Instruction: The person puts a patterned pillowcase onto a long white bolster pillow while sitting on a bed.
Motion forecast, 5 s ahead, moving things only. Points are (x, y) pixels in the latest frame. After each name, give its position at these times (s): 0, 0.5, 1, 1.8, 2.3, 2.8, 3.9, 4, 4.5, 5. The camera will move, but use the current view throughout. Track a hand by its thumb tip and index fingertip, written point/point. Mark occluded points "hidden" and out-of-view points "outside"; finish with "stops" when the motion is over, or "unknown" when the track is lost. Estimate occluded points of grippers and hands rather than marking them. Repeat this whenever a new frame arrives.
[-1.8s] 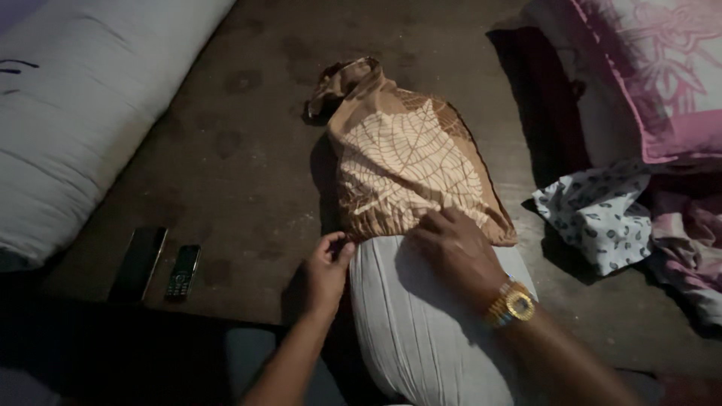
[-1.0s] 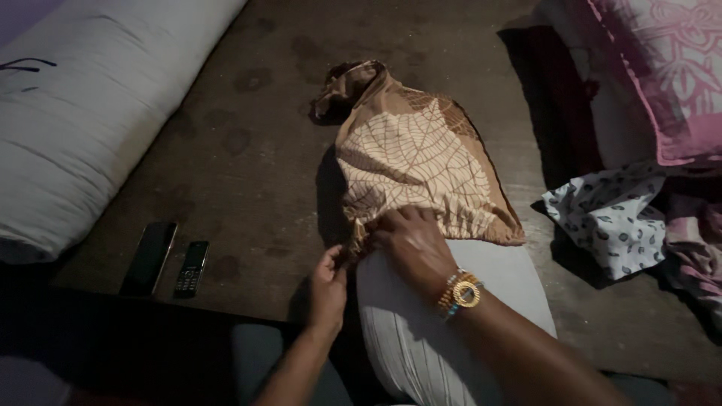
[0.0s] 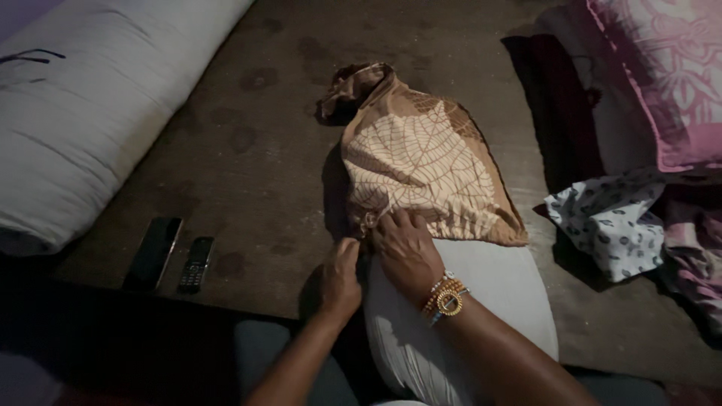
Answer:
brown leaf-patterned pillowcase: (420, 164) (414, 168) (416, 172) (405, 167) (413, 160) (428, 176) (417, 174) (414, 172) (420, 172) (420, 176)
white bolster pillow: (453, 314) (441, 312) (445, 313) (439, 312) (452, 306) (488, 303) (476, 308) (472, 305) (476, 318) (480, 315)
left hand: (348, 264)/(357, 245) (355, 275)/(351, 264) (373, 267)/(372, 251) (430, 276)/(428, 254) (420, 268)/(414, 237) (371, 275)/(376, 265) (394, 281)/(390, 277) (410, 285)/(402, 271) (462, 302)/(450, 265) (456, 295)/(444, 257)
right hand: (383, 248)/(380, 236) (438, 264)/(423, 251) (449, 290)/(436, 257) (500, 247)/(505, 241) (525, 249)/(513, 228) (373, 297)/(369, 277) (446, 268)/(433, 252) (461, 250)/(450, 242) (506, 266)/(497, 251) (527, 234)/(532, 229)

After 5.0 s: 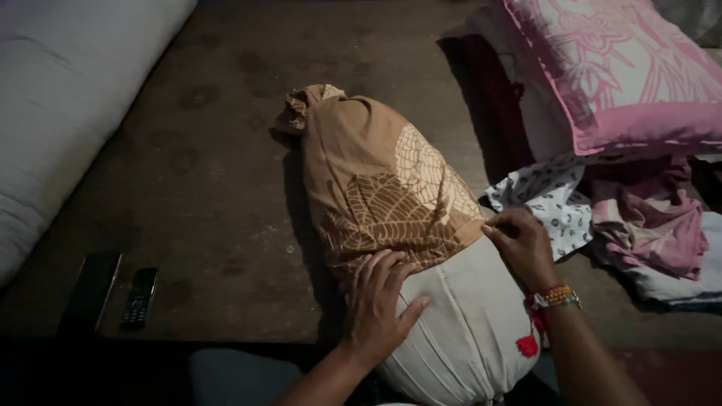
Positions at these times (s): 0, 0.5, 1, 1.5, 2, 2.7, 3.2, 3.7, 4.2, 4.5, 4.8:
brown leaf-patterned pillowcase: (379, 184) (382, 182) (391, 184) (348, 133) (337, 152) (341, 152) (333, 146) (338, 148) (334, 150) (338, 148) (345, 153)
white bolster pillow: (451, 314) (456, 314) (458, 320) (366, 271) (315, 265) stops
left hand: (426, 299)/(410, 262) (427, 302)/(411, 265) (420, 299)/(408, 262) (352, 243)/(350, 197) (387, 250)/(368, 222) (389, 278)/(369, 235) (388, 269)/(367, 226) (390, 268)/(372, 231) (386, 268)/(370, 231) (383, 266)/(367, 231) (353, 247)/(339, 218)
right hand: (486, 229)/(490, 224) (492, 234)/(487, 220) (508, 248)/(503, 250) (384, 225)/(388, 198) (404, 245)/(408, 245) (396, 238)/(402, 228) (409, 250)/(413, 248) (409, 226)/(414, 224) (391, 232)/(394, 225) (400, 252)/(400, 247) (375, 285)/(386, 258)

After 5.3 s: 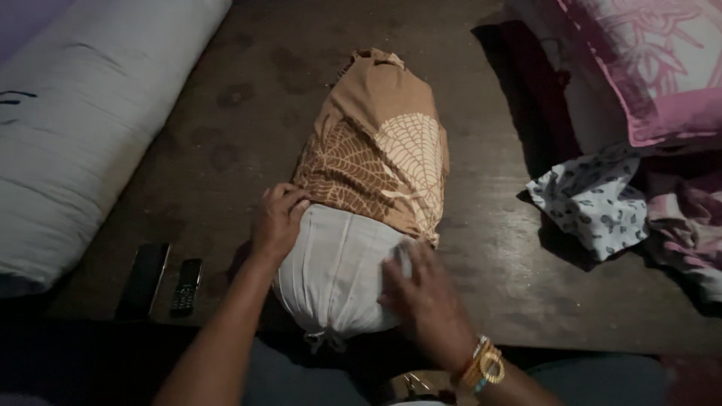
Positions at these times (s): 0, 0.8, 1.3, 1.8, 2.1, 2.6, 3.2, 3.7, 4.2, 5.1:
brown leaf-patterned pillowcase: (378, 147) (381, 144) (374, 137) (371, 139) (371, 135) (371, 141) (488, 156) (460, 122) (454, 122) (449, 133)
white bolster pillow: (343, 264) (369, 261) (390, 254) (391, 256) (393, 257) (389, 256) (416, 255) (392, 228) stops
left hand: (306, 205)/(304, 197) (323, 200)/(322, 193) (329, 215)/(336, 210) (304, 227)/(306, 210) (303, 220)/(306, 205) (310, 220)/(312, 216) (515, 289)/(520, 266) (427, 223)/(411, 197) (435, 236)/(419, 200) (428, 229)/(416, 196)
right hand: (380, 310)/(381, 266) (397, 318)/(367, 300) (405, 309)/(361, 277) (412, 304)/(372, 265) (411, 302)/(374, 265) (387, 311)/(387, 251) (515, 286)/(493, 282) (465, 205)/(470, 193) (466, 211)/(470, 204) (481, 229)/(487, 227)

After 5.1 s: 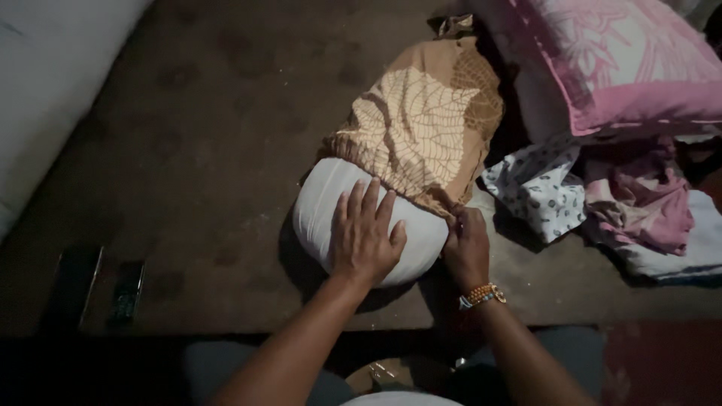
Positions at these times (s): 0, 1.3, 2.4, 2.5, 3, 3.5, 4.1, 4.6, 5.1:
brown leaf-patterned pillowcase: (420, 124) (397, 120) (391, 123) (392, 125) (385, 135) (389, 135) (392, 134) (386, 133) (395, 134)
white bolster pillow: (368, 221) (411, 245) (412, 246) (414, 248) (411, 258) (418, 258) stops
left hand: (401, 221)/(388, 188) (343, 207)/(334, 198) (389, 207)/(386, 203) (389, 205)/(390, 205) (432, 257)/(410, 222) (434, 259)/(413, 221) (430, 257)/(418, 229) (425, 258)/(412, 226) (421, 256)/(409, 225)
right hand: (449, 220)/(455, 218) (443, 233)/(446, 209) (437, 227)/(444, 203) (439, 227)/(445, 204) (449, 219)/(445, 200) (454, 210)/(450, 200) (470, 232)/(471, 221) (484, 214)/(487, 210) (488, 214)/(483, 211)

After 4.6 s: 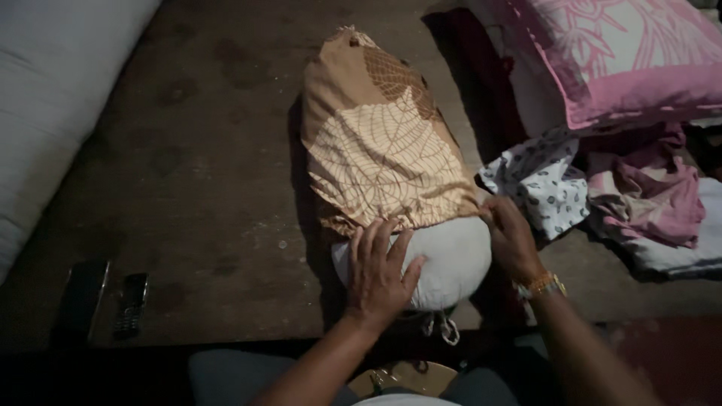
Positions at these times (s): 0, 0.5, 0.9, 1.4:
brown leaf-patterned pillowcase: (380, 138) (389, 138) (392, 140) (398, 141)
left hand: (422, 261)/(408, 229) (418, 259)/(405, 228) (394, 258)/(382, 233) (332, 235)/(331, 224)
right hand: (482, 215)/(485, 210) (487, 214)/(481, 211) (489, 229)/(488, 222) (449, 255)/(460, 226)

